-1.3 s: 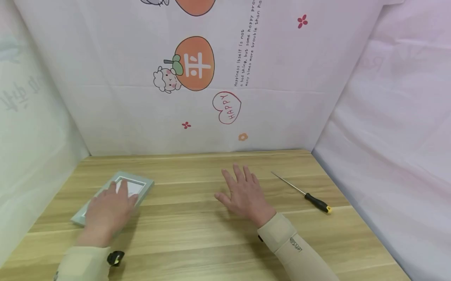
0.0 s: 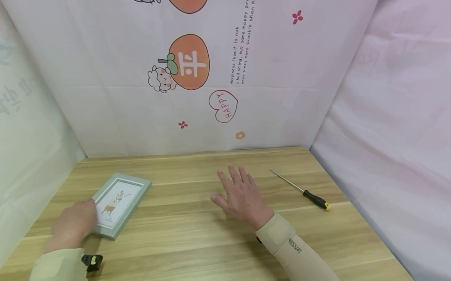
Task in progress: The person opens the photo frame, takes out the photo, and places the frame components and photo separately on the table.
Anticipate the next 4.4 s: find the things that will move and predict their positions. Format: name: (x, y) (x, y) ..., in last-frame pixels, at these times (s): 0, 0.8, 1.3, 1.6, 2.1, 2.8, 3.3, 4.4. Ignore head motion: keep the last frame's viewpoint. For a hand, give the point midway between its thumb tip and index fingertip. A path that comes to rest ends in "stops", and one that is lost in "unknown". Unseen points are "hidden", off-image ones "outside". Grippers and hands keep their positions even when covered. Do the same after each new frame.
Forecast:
gray-green photo frame: (116, 204) (127, 204) (138, 203) (145, 202) (157, 202) (170, 202) (179, 202) (195, 203)
left hand: (93, 210) (102, 213) (113, 214) (121, 213) (134, 212) (149, 213) (160, 213) (176, 215)

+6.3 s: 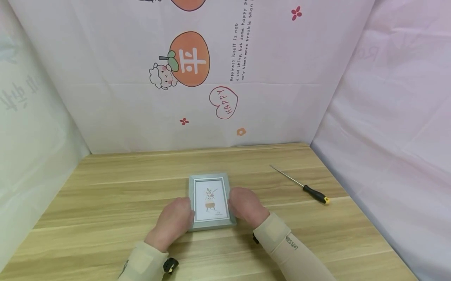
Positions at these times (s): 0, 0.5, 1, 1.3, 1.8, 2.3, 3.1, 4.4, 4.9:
gray-green photo frame: (211, 201) (212, 201) (213, 201) (212, 200) (210, 198) (208, 198) (205, 192) (200, 192) (198, 191)
left hand: (194, 213) (196, 213) (196, 213) (195, 214) (195, 211) (193, 208) (230, 209) (213, 200) (208, 197)
right hand: (238, 203) (240, 204) (241, 203) (239, 200) (236, 193) (233, 188) (225, 186) (218, 186) (221, 189)

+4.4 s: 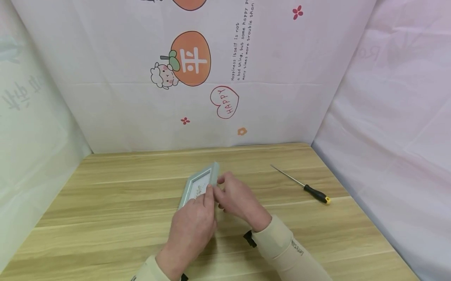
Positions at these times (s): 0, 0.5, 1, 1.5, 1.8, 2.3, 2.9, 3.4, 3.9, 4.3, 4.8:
gray-green photo frame: (201, 191) (199, 190) (196, 187) (192, 189) (189, 190) (186, 194) (187, 196) (190, 199) (193, 201) (196, 202) (199, 203)
left hand: (214, 199) (208, 196) (202, 194) (194, 193) (190, 193) (183, 193) (177, 194) (175, 197) (177, 202) (180, 208) (185, 216)
right hand: (219, 185) (222, 189) (222, 197) (223, 200) (223, 202) (222, 204) (220, 211) (222, 211) (222, 211) (223, 211) (226, 210)

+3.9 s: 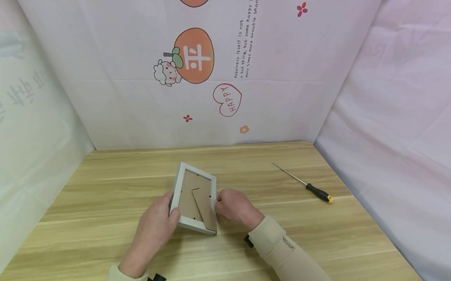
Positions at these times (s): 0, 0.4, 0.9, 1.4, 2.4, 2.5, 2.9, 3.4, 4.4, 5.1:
gray-green photo frame: (195, 198) (198, 199) (201, 200) (206, 201) (215, 198) stops
left hand: (180, 199) (183, 205) (187, 213) (191, 216) (201, 215) (204, 214) (208, 207) stops
right hand: (225, 209) (225, 209) (228, 207) (233, 206) (240, 202) (241, 202) (241, 200) (250, 189) (309, 185) (312, 188)

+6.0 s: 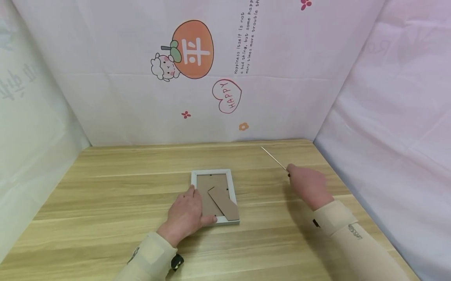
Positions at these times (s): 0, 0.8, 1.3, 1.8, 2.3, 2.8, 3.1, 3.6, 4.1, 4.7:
black and yellow screwdriver: (291, 172) (262, 175) (255, 183) (250, 187) (247, 186) (245, 187) (244, 188) (244, 187) (244, 181) (243, 179)
right hand: (297, 177) (266, 177) (258, 186) (252, 190) (249, 190) (247, 190) (245, 191) (245, 190) (245, 182) (245, 180)

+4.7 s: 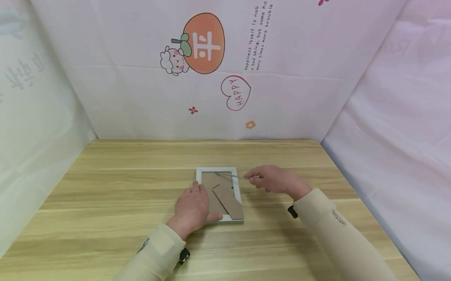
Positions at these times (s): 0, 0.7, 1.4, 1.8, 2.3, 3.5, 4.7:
black and yellow screwdriver: (251, 179) (254, 187) (254, 180) (255, 176) (255, 168) (259, 172) (256, 178)

